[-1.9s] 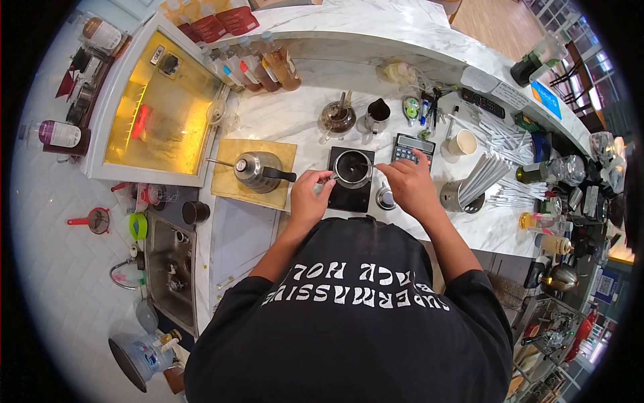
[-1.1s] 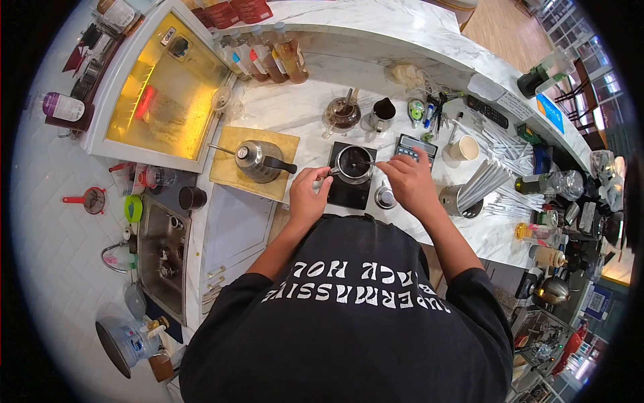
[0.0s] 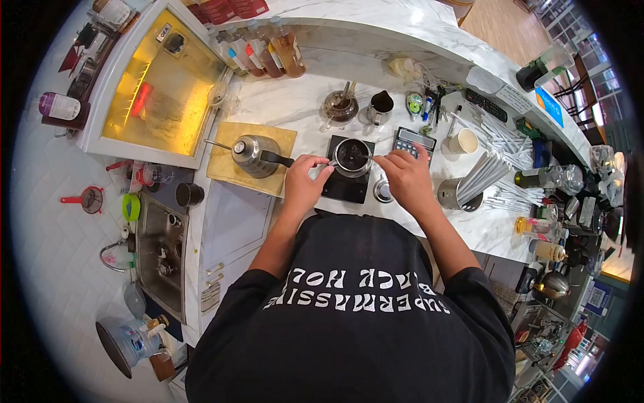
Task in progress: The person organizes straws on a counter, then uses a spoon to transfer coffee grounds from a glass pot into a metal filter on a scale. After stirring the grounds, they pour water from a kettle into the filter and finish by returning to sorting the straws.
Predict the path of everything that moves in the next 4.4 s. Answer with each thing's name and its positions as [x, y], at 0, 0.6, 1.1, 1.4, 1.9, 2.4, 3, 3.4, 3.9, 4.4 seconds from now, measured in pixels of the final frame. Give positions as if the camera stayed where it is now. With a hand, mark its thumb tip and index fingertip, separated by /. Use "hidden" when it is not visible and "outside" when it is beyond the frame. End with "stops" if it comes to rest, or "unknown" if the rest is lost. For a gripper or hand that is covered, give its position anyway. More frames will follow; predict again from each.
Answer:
thin dark long-handled spoon: [365, 157] [369, 151] [374, 151] [378, 151] [401, 107] [387, 93] stops
left hand: [329, 166]/[325, 159] [330, 166]/[326, 159] [331, 168]/[325, 160] [328, 168]/[322, 161] [318, 163]/[313, 157] [336, 161]/[318, 142] [328, 173]/[314, 154] [276, 206]/[267, 191] [207, 214]/[202, 206] [198, 225]/[195, 216]
right hand: [389, 166]/[377, 156] [390, 158]/[380, 149] [391, 160]/[385, 151] [398, 159]/[394, 152] [423, 112]/[415, 108] [390, 92]/[391, 90] [406, 132]/[411, 121] [326, 190]/[326, 172] [256, 161]/[266, 142] [257, 165]/[272, 171]

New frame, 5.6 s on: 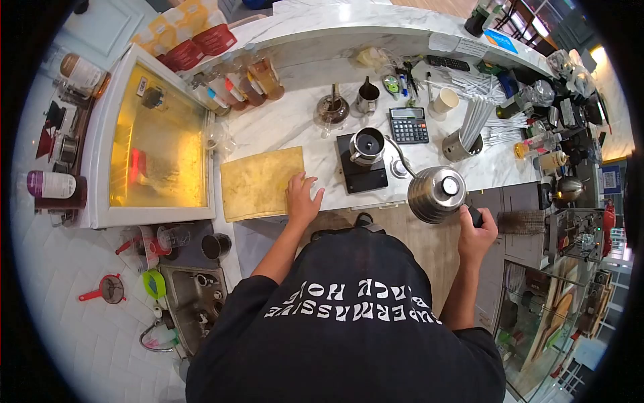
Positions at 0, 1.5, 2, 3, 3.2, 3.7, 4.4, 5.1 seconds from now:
steel gooseneck kettle: [437, 193] [437, 180] [445, 174] [442, 180] stops
right hand: [464, 204]/[470, 217] [461, 183]/[469, 190] [469, 180]/[478, 188] [466, 182]/[475, 190] [467, 179]/[475, 188] [463, 181]/[472, 188] stops

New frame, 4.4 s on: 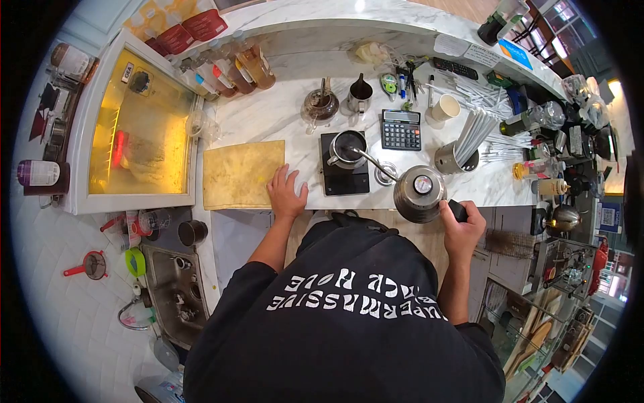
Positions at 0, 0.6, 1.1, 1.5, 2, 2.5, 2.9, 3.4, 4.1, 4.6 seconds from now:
steel gooseneck kettle: [419, 193] [419, 195] [427, 196] [421, 194] [424, 198] [421, 198] [419, 198] [423, 196] [378, 211] [282, 194]
left hand: [304, 182]/[297, 170] [304, 183]/[297, 170] [304, 182]/[297, 170] [304, 182]/[296, 170] [304, 182]/[296, 170] [304, 183]/[296, 170] [304, 183]/[296, 170] [304, 183]/[296, 171] [271, 212]/[267, 205] [206, 225]/[206, 218]

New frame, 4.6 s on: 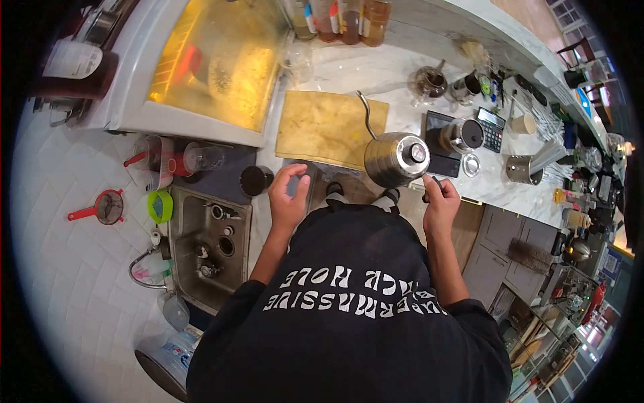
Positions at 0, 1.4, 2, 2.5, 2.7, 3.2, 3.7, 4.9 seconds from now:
steel gooseneck kettle: [396, 159] [368, 131] stops
round metal filter lid: [470, 164] [472, 164] [465, 188] [481, 173] [492, 142] [468, 131] [464, 131] [469, 134]
left hand: [305, 175]/[304, 167] [368, 175]/[368, 169] [456, 194]/[456, 189] [453, 187]/[451, 182] [448, 177]/[445, 172] [435, 157]/[431, 152] [431, 150]/[428, 144] [521, 181]/[520, 174]
right hand: [426, 175]/[433, 190] [464, 168]/[469, 164] [469, 204]/[475, 188] [500, 175]/[495, 166] [509, 148]/[504, 136] [471, 147]/[475, 133] [465, 147]/[470, 134] [538, 187]/[543, 181]

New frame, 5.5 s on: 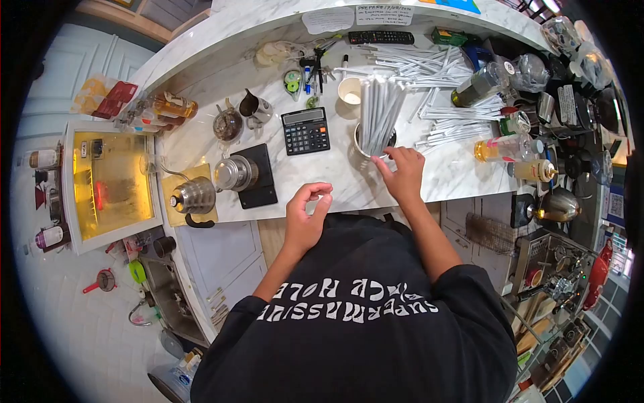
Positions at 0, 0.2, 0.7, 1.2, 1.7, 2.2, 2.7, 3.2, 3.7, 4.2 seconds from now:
white paper-wrapped straw: hidden hidden hidden hidden [452, 139] [454, 144] [424, 166] [365, 168] [388, 112] hidden
white paper-wrapped straw: hidden hidden hidden hidden [503, 143] [504, 147] [495, 138] [410, 119] hidden hidden
left hand: [327, 194]/[328, 185] [330, 187]/[330, 179] [350, 185]/[349, 175] [421, 164]/[416, 157] [439, 138]/[430, 127] [441, 146]/[436, 145] [391, 169]/[387, 170] [332, 167]/[320, 169] [394, 103]/[375, 81] [391, 123]/[360, 94]
right hand: [373, 159]/[385, 151] [378, 150]/[388, 139] [418, 151]/[422, 137] [453, 137]/[450, 131] [496, 141]/[501, 134] [496, 145]/[501, 136] [485, 129]/[492, 122] [417, 112]/[420, 96] [444, 135]/[446, 126] [426, 118]/[425, 109]

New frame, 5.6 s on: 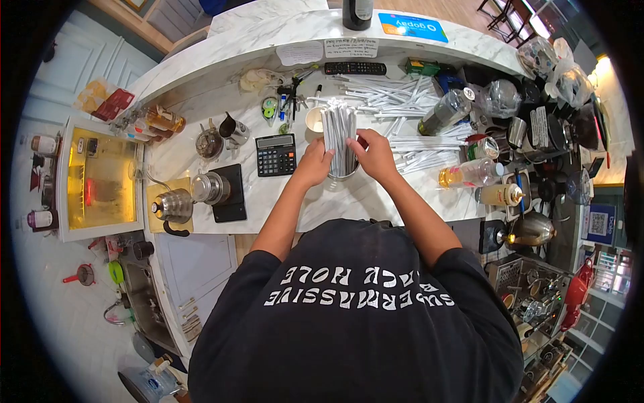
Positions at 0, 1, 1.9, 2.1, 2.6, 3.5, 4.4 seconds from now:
white paper-wrapped straw: hidden [429, 180] [469, 160] [459, 152] [396, 148] [347, 144] hidden
white paper-wrapped straw: hidden hidden [405, 171] [384, 178] [296, 196] [324, 139] hidden
left hand: [332, 150]/[332, 137] [363, 196]/[357, 185] [384, 185]/[380, 183] [357, 194]/[354, 191] [250, 215]/[229, 207] [317, 126]/[326, 103] [333, 193]/[331, 182]
right hand: [350, 140]/[355, 131] [424, 179]/[424, 171] [473, 174]/[478, 164] [477, 165]/[480, 156] [416, 133]/[417, 124] [352, 130]/[354, 122] [414, 183]/[414, 173]

